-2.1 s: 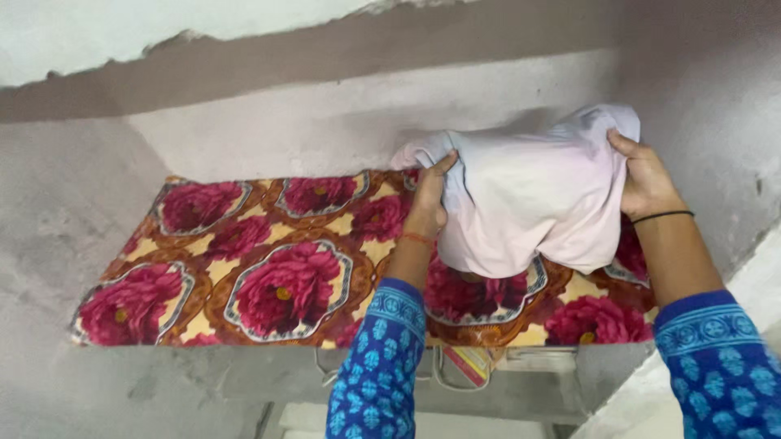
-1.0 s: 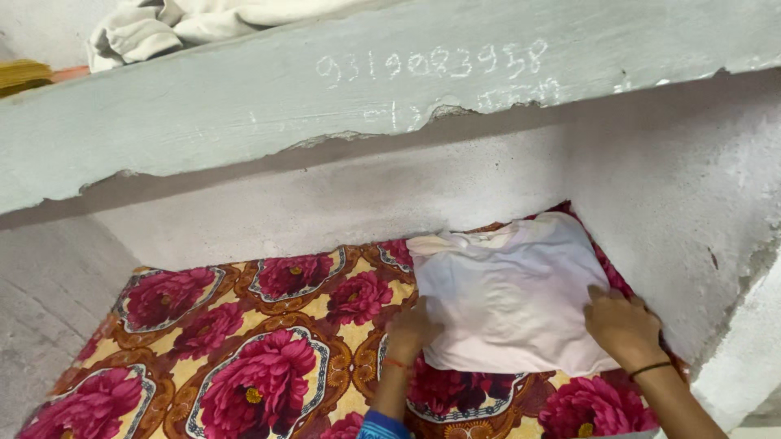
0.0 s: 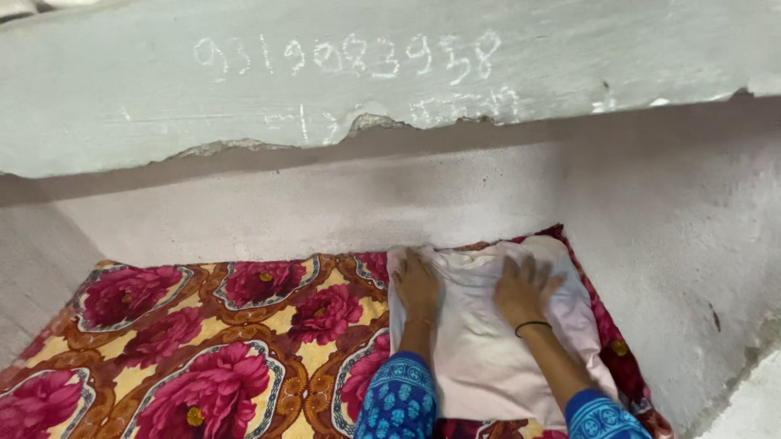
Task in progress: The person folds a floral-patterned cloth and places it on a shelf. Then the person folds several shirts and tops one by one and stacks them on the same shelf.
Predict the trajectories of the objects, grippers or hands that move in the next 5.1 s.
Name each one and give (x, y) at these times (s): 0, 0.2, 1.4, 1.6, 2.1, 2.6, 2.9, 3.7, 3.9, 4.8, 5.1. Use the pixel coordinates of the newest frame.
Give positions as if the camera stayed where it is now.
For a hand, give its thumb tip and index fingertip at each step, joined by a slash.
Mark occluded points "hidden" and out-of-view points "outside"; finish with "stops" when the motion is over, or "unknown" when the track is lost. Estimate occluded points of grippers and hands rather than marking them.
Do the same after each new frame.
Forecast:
pastel pink tie-dye T-shirt: (494, 332) (500, 325) (471, 310) (463, 324) (459, 340) (459, 340) (459, 340) (459, 340) hidden hidden hidden
left hand: (434, 259)/(411, 244) (433, 263)/(415, 247) (465, 362)/(443, 330) (445, 382)/(420, 348) (427, 420)/(391, 385) outside/(387, 412) outside/(374, 433) outside unknown
right hand: (495, 279)/(505, 254) (435, 275)/(432, 256) (457, 325)/(469, 293) (481, 386)/(495, 345) (506, 396)/(517, 360) (497, 408)/(510, 374) outside outside unknown

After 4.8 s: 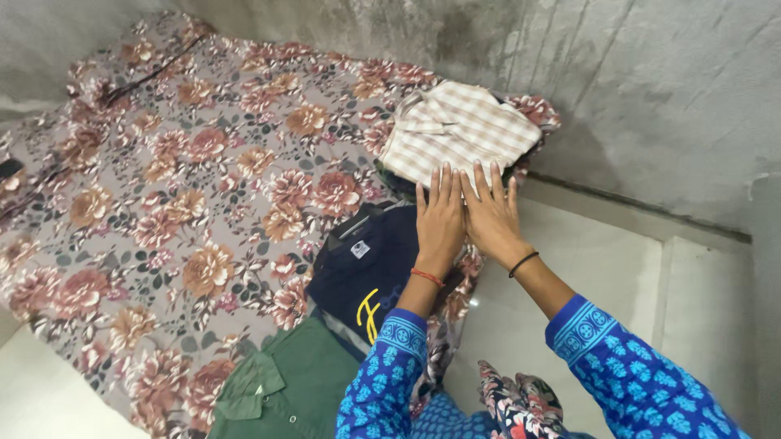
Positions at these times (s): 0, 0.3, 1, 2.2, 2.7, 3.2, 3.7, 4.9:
navy Focus T-shirt: (372, 271) (372, 271) (372, 271) (388, 254) (392, 249) (472, 228) (624, 233) outside
left hand: (459, 203)/(456, 171) (411, 207)/(404, 180) (383, 264)/(370, 248) (362, 271)/(348, 278) (372, 269)/(353, 270) (438, 240)/(420, 230) (555, 221)/(543, 201) outside
right hand: (463, 209)/(464, 174) (415, 212)/(411, 181) (397, 269)/(392, 245) (421, 239)/(432, 231) (426, 231)/(427, 220) (521, 218)/(525, 201) (698, 244)/(715, 224) outside

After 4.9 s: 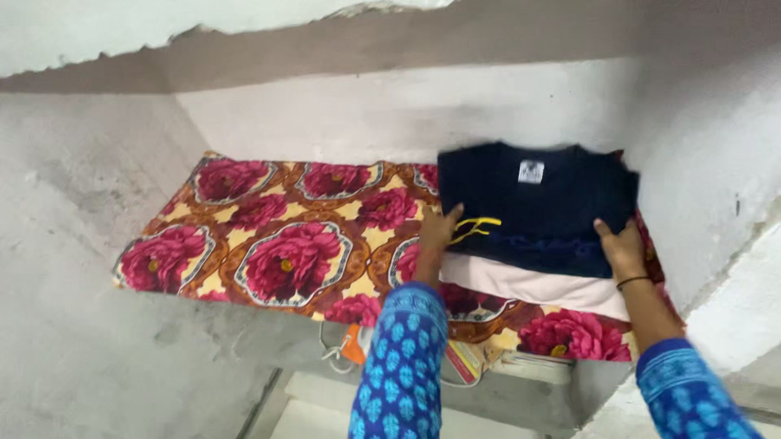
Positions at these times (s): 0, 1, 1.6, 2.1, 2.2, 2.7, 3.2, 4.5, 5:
navy Focus T-shirt: (535, 210) (535, 195) (520, 194) (522, 199) (522, 197) (514, 195) (505, 196) (541, 220) (548, 206)
left hand: (463, 205)/(434, 202) (462, 213)/(450, 189) (437, 207)/(433, 186) (439, 201)/(435, 189) (439, 201)/(433, 190) (432, 201)/(428, 195) (431, 202)/(425, 198) (514, 209)/(497, 188) (522, 229)/(502, 213)
right hand: (591, 216)/(626, 201) (590, 201)/(624, 173) (585, 202)/(610, 179) (590, 200)/(607, 182) (588, 202)/(606, 181) (573, 200)/(587, 179) (570, 205)/(588, 183) (562, 204)/(587, 188) (557, 205)/(579, 187)

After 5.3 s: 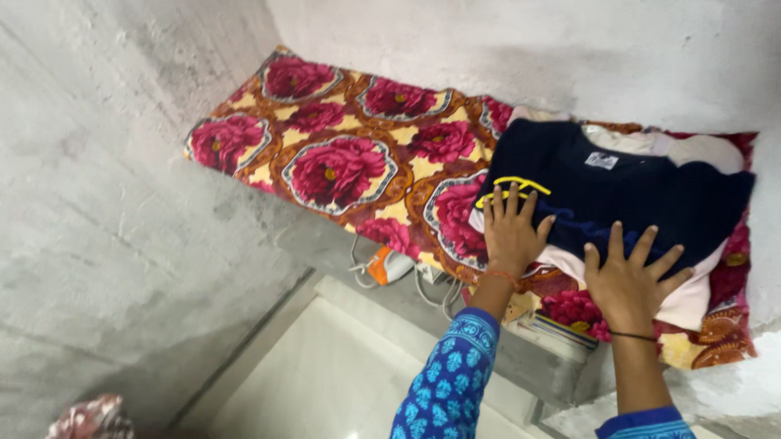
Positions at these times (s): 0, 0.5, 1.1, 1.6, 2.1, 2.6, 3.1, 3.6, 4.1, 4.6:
left hand: (553, 219)/(532, 192) (531, 263)/(519, 233) (357, 435)/(339, 402) outside outside outside outside outside outside outside
right hand: (588, 252)/(618, 227) (560, 275)/(583, 258) (359, 430)/(348, 384) outside outside outside outside outside outside outside

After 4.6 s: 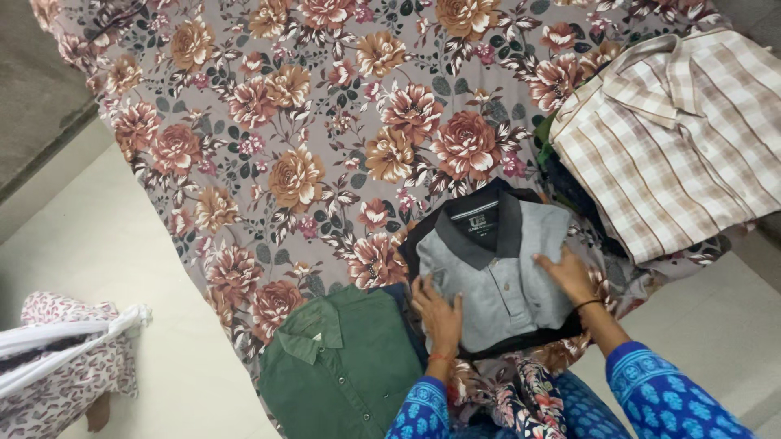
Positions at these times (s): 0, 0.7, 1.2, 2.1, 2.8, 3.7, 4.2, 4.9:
grey polo shirt with dark collar: (494, 268) (491, 275) (483, 295) (504, 308) (492, 306) (584, 369) outside outside
left hand: (460, 297)/(428, 276) (440, 306)/(410, 285) (458, 304)/(440, 294) (465, 318)/(453, 296) (443, 309)/(441, 322) (489, 336)/(489, 306) (665, 401)/(666, 369) outside
right hand: (535, 259)/(555, 248) (544, 257)/(570, 233) (521, 285)/(526, 258) (558, 283)/(564, 261) (534, 279)/(550, 268) (677, 363)/(686, 335) outside outside

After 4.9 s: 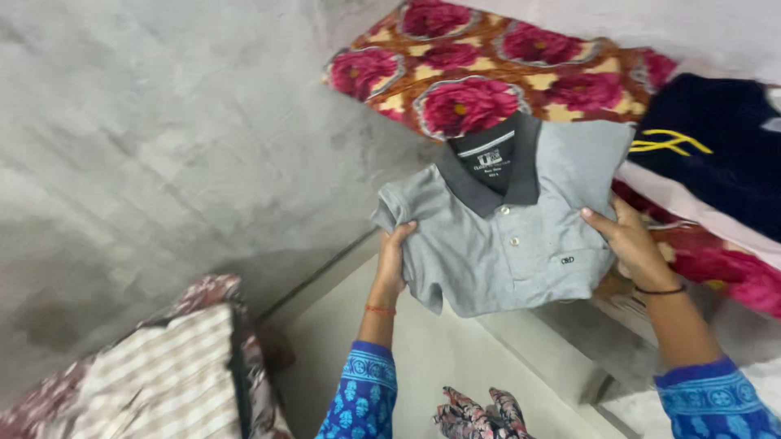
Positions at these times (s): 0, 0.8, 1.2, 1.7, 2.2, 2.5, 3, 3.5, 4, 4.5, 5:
grey polo shirt with dark collar: (506, 219) (743, 68) (776, 115) (752, 93) (758, 95) (754, 108) (738, 111) (740, 116) (750, 105) (760, 100) (766, 90)
left hand: (412, 225)/(410, 209) (631, 24)/(634, 16) (665, 75)/(664, 61) (629, 58)/(621, 47) (631, 68)/(621, 54) (737, 59)/(717, 37) (728, 52)/(713, 35) (647, 40)/(639, 39) (709, 53)/(697, 28) (722, 57)/(708, 33) (720, 58)/(708, 36)
right hand: (583, 212)/(585, 188) outside outside outside outside outside outside outside outside outside outside

